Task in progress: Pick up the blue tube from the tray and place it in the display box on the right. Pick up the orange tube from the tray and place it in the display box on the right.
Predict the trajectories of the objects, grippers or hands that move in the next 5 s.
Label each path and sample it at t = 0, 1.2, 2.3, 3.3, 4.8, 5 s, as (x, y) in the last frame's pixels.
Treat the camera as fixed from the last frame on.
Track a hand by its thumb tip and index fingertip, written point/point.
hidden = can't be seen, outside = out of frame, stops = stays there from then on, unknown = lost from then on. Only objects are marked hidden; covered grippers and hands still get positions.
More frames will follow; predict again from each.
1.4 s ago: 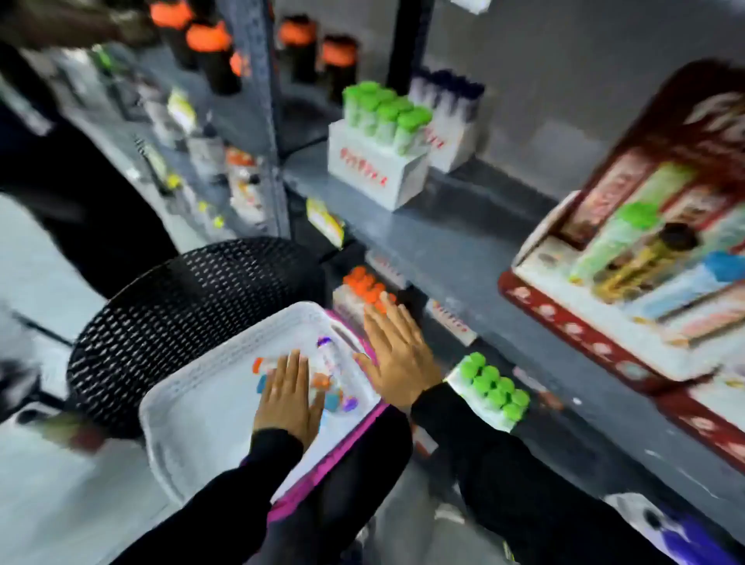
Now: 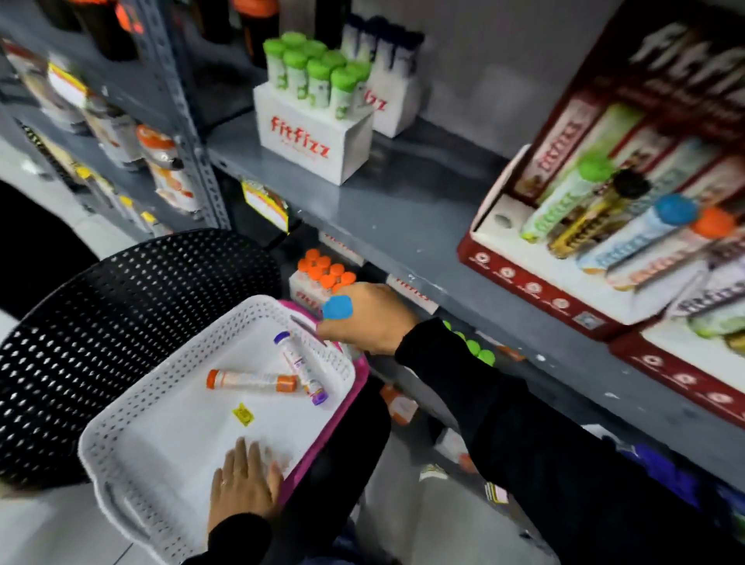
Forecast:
blue-capped fitfizz tube: (338, 312) (710, 354) outside hidden outside outside
orange-capped fitfizz tube: (251, 381) (251, 381) (251, 381) (251, 381) (462, 305) (532, 293)
left hand: (278, 452)/(252, 432) (458, 283)/(437, 248) (459, 281)/(435, 248) (313, 416)/(280, 391) (387, 295)/(361, 279) (450, 272)/(421, 239)
right hand: (313, 329)/(340, 327) (731, 272)/outside outside (314, 361)/(309, 358) (467, 285)/(464, 270) (539, 264)/(518, 245)

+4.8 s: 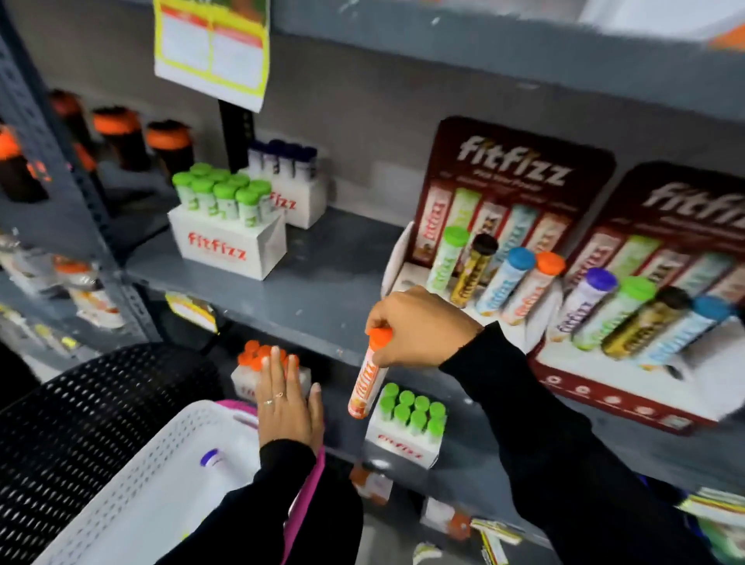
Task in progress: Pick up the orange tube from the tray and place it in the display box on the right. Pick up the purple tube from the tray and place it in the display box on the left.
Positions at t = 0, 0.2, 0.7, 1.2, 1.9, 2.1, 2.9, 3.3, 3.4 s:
orange-capped fitfizz tube: (369, 374) (419, 351) (476, 322) (663, 373) (722, 352) (716, 349) hidden hidden hidden
left hand: (317, 376)/(293, 364) (367, 342)/(341, 315) (370, 345)/(345, 315) (369, 345)/(343, 316) (368, 346)/(342, 319) (369, 344)/(343, 317) (297, 472)/(278, 498) (258, 563)/outside (259, 561)/(219, 564)
right hand: (372, 354)/(369, 340) (420, 325)/(404, 312) (488, 277)/(473, 257) (708, 321)/(686, 321) outside outside (298, 413)/(285, 410) (219, 451)/(221, 448) (211, 467)/(222, 448)

